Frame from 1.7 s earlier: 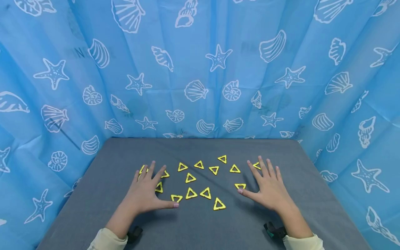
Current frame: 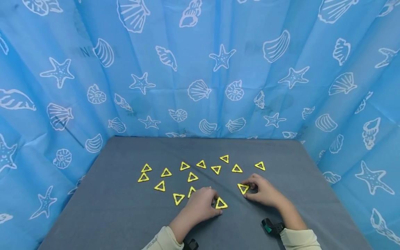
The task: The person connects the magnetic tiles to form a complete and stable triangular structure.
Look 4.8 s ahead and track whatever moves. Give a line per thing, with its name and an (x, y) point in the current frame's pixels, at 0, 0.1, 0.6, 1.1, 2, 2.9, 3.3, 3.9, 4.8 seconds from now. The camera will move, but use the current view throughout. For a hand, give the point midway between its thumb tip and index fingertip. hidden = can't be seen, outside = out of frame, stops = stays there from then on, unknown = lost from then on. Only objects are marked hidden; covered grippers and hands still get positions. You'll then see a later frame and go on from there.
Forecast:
yellow and red triangular magnetic tile: (243, 188) (243, 188) (242, 191) (235, 194) (229, 197) stops
left hand: (224, 208) (224, 208) (224, 207) (224, 204) (225, 203) (213, 194) (213, 194) (214, 194) (215, 193)
right hand: (245, 190) (246, 190) (245, 191) (238, 195) (233, 196) (231, 194) stops

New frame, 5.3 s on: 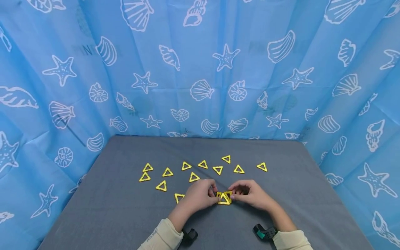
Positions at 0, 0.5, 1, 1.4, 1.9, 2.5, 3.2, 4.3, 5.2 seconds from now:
yellow and red triangular magnetic tile: hidden hidden hidden hidden hidden (195, 192) (196, 192) (199, 191) (207, 192)
left hand: (222, 197) (223, 200) (225, 199) (224, 201) (212, 190) (200, 190) (200, 193) (206, 190) (214, 195)
right hand: (235, 193) (234, 194) (234, 195) (233, 196) (228, 195) (226, 192) (225, 189) (227, 190) (226, 192)

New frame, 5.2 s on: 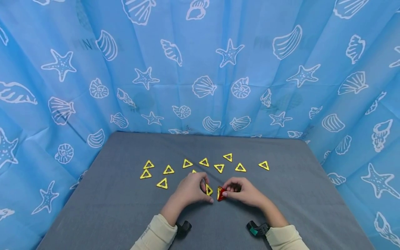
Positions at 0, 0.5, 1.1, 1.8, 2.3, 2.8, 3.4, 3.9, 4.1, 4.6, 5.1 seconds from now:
left hand: (215, 193) (217, 194) (218, 193) (221, 195) (214, 189) (205, 180) (198, 173) (198, 174) (199, 174) (200, 178) (200, 179)
right hand: (227, 191) (226, 193) (226, 193) (226, 193) (226, 193) (229, 186) (242, 161) (242, 163) (242, 165) (242, 168) (241, 169)

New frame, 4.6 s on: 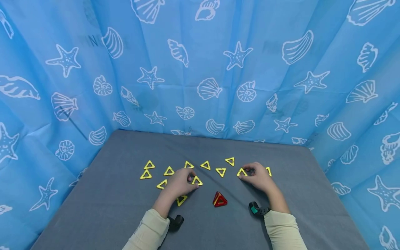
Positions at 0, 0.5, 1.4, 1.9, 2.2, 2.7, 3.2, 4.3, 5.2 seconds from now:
yellow and red triangular magnetic tile: (197, 181) (197, 182) (197, 182) (197, 183) (198, 183) (200, 185) (204, 187) (207, 188) (207, 188)
yellow and red triangular magnetic tile: (242, 173) (239, 175) (238, 176) (237, 176) (237, 175) (228, 177) (220, 178) (214, 183) (212, 184)
left hand: (202, 181) (202, 182) (202, 182) (202, 183) (203, 183) (205, 184) (208, 187) (211, 188) (205, 192)
right hand: (244, 172) (243, 173) (241, 175) (240, 175) (239, 175) (231, 175) (223, 177) (218, 181) (219, 181)

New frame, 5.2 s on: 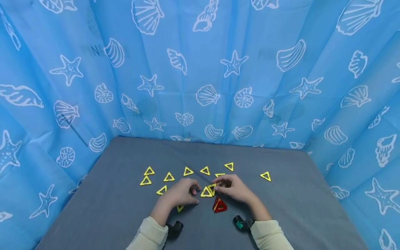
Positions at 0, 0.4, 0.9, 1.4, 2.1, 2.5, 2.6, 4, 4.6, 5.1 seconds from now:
yellow and red triangular magnetic tile: (180, 208) (180, 208) (181, 205) (183, 204) (188, 188) (191, 187) (192, 187) (202, 191) (204, 192) (204, 192)
left hand: (204, 197) (191, 200) (185, 203) (186, 204) (194, 190) (196, 188) (196, 188) (204, 194) (206, 195) (207, 196)

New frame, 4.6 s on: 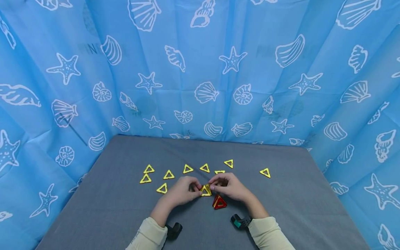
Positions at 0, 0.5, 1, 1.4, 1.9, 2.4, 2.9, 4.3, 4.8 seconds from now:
yellow and red triangular magnetic tile: (219, 172) (219, 172) (219, 172) (220, 174) (220, 178) (217, 182) (217, 185) (211, 189) (211, 189)
right hand: (215, 186) (216, 182) (224, 173) (224, 174) (223, 177) (222, 181) (219, 185) stops

